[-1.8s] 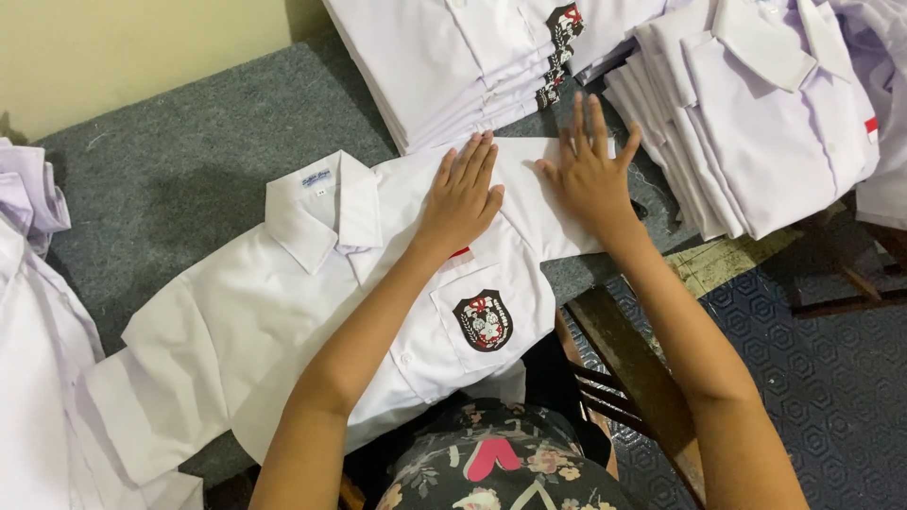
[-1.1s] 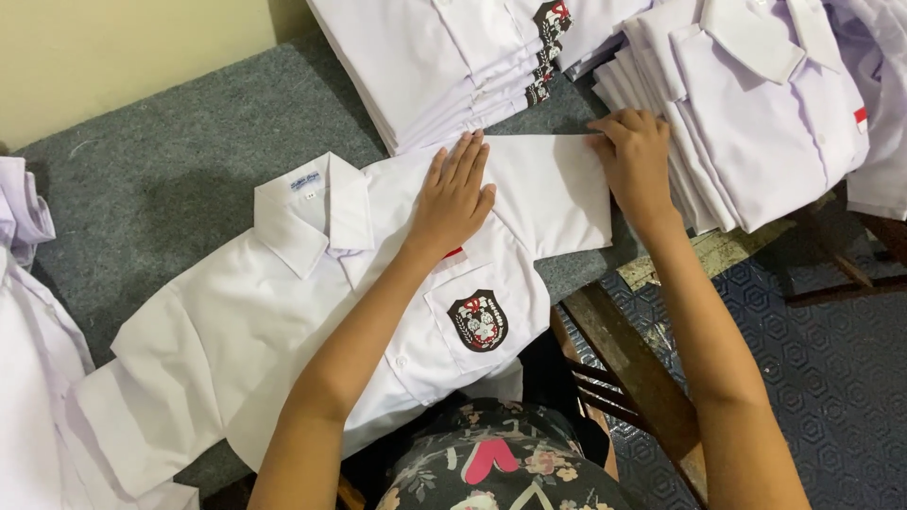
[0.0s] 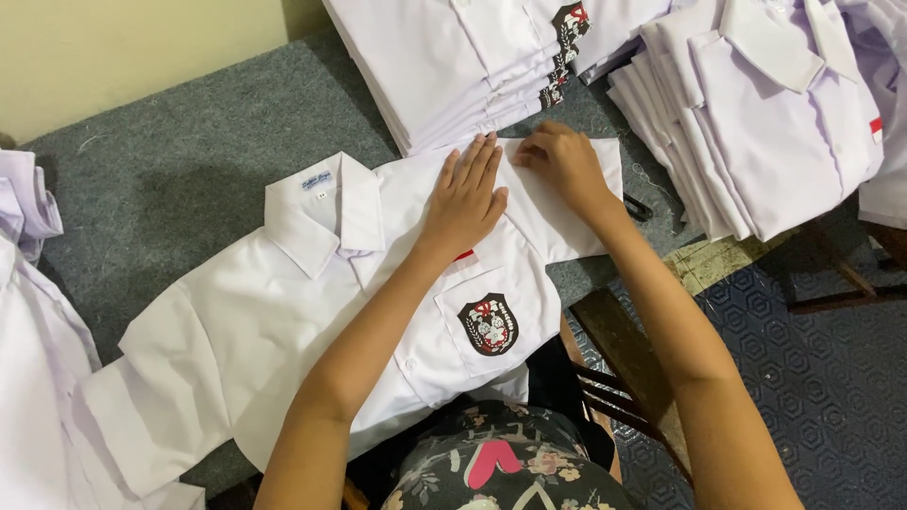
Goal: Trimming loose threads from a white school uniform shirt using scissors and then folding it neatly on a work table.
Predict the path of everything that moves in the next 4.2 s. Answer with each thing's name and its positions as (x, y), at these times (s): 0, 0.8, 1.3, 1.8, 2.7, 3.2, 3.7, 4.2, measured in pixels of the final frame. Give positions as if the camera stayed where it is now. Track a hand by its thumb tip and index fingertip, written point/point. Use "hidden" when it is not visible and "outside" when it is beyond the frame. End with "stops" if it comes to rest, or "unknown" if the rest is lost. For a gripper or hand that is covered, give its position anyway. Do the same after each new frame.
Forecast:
white short-sleeved school uniform shirt: (366, 319) (366, 319) (364, 306) (370, 310) (326, 326) (296, 341) (286, 349) (335, 128)
left hand: (503, 191)/(500, 149) (509, 189)/(533, 165) (591, 165)/(588, 129) (598, 146)/(586, 127) (155, 184)/(149, 201) (174, 285)/(165, 268) (175, 319)/(159, 285) (125, 219)/(105, 202)
right hand: (515, 160)/(520, 152) (607, 136)/(608, 119) (613, 224)/(621, 232) (589, 259)/(605, 254) (434, 364)/(430, 322) (372, 469)/(357, 363) (387, 394)/(357, 369) (347, 118)/(331, 127)

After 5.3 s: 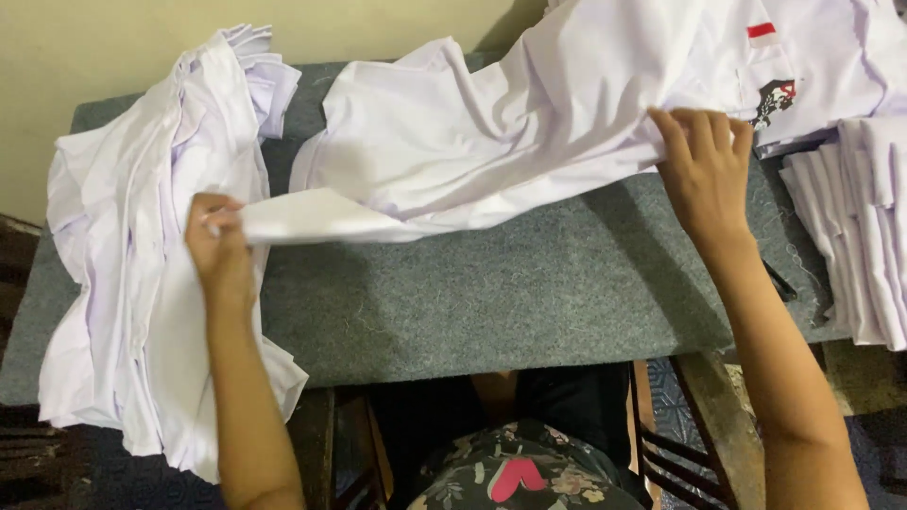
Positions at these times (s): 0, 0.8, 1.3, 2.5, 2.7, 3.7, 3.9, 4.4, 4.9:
white short-sleeved school uniform shirt: (489, 149) (502, 222) (507, 220) (515, 231) (516, 231) (522, 234) (522, 234) (508, 224) (508, 215)
left hand: (232, 220)/(232, 211) (344, 452)/(356, 397) (375, 384)/(382, 378) (334, 375)/(311, 390) (329, 377)/(305, 384) (480, 289)/(500, 271) (347, 143)/(357, 128) (306, 68)/(311, 62) (314, 87)/(317, 124)
right hand: (676, 134)/(658, 109) (740, 347)/(687, 319) (720, 316)/(743, 303) (746, 315)/(752, 310) (744, 315)/(752, 302) (761, 247)/(774, 242) (721, 134)/(721, 139) (667, 29)/(685, 71) (709, 11)/(684, 2)

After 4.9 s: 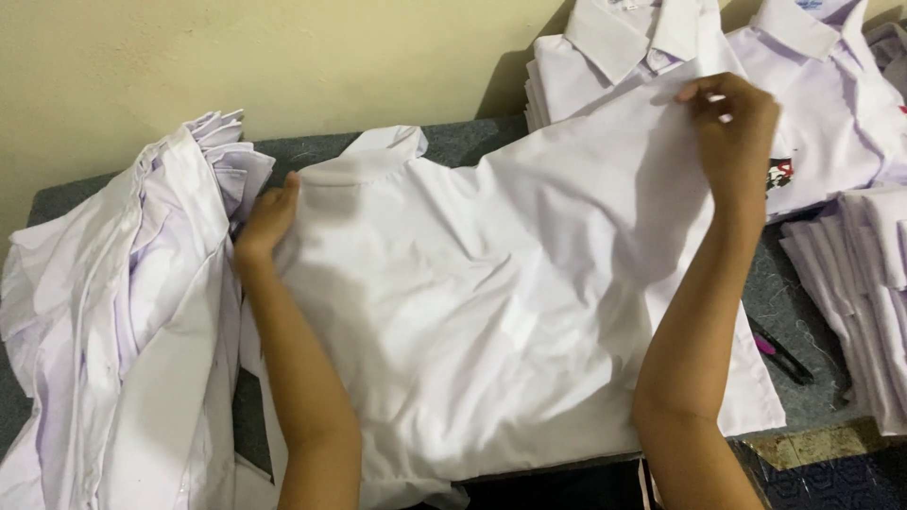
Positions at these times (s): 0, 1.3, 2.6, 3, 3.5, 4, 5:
white short-sleeved school uniform shirt: (503, 305) (505, 298) (507, 294) (513, 292) (521, 291) (506, 295) (512, 298)
left hand: (290, 173)/(296, 205) (309, 186)/(322, 158) (342, 127)/(339, 102) (333, 100)/(320, 112) (319, 94)/(292, 72) (404, 153)/(403, 132) (350, 187)/(343, 159)
right hand: (702, 104)/(675, 95) (733, 81)/(718, 65) (709, 97)/(696, 82) (696, 70)/(692, 51) (739, 86)/(734, 67) (708, 100)/(713, 84) (717, 80)/(716, 71)

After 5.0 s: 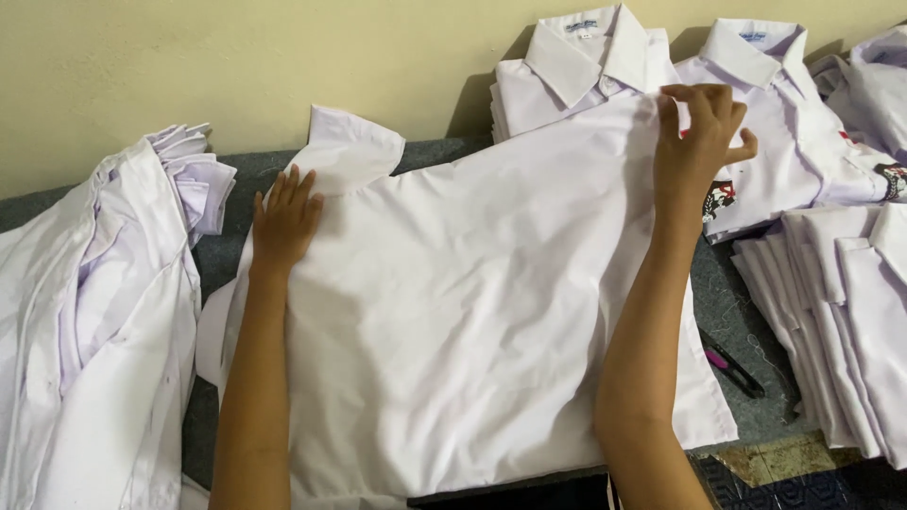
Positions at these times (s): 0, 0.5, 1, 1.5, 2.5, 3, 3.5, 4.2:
left hand: (318, 201)/(312, 172) (314, 194)/(314, 171) (313, 195)/(313, 172) (348, 200)/(336, 168) (368, 206)/(371, 180) (359, 206)/(368, 180) (356, 203)/(360, 176) (285, 181)/(275, 163)
right hand: (662, 104)/(660, 96) (606, 112)/(603, 111) (676, 93)/(673, 101) (483, 149)/(459, 110) (366, 259)/(363, 225) (448, 224)/(456, 184) (543, 183)/(543, 140) (611, 151)/(647, 108)

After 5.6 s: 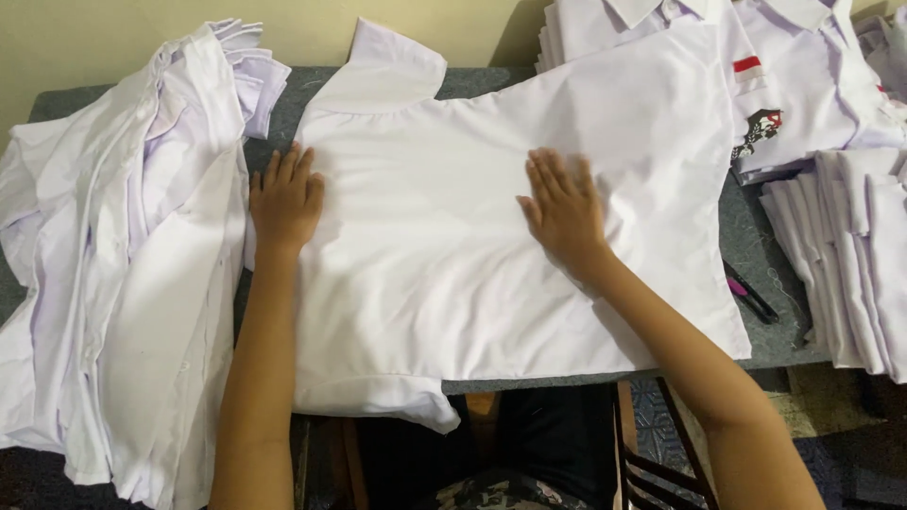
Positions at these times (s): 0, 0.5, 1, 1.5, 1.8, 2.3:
left hand: (316, 178)/(309, 152) (317, 178)/(311, 152) (328, 179)/(320, 145) (507, 181)/(510, 149) stops
right hand: (516, 198)/(527, 160) (616, 156)/(616, 124) (641, 165)/(656, 121) (506, 206)/(520, 169) (528, 274)/(538, 231) (624, 326)/(627, 282)

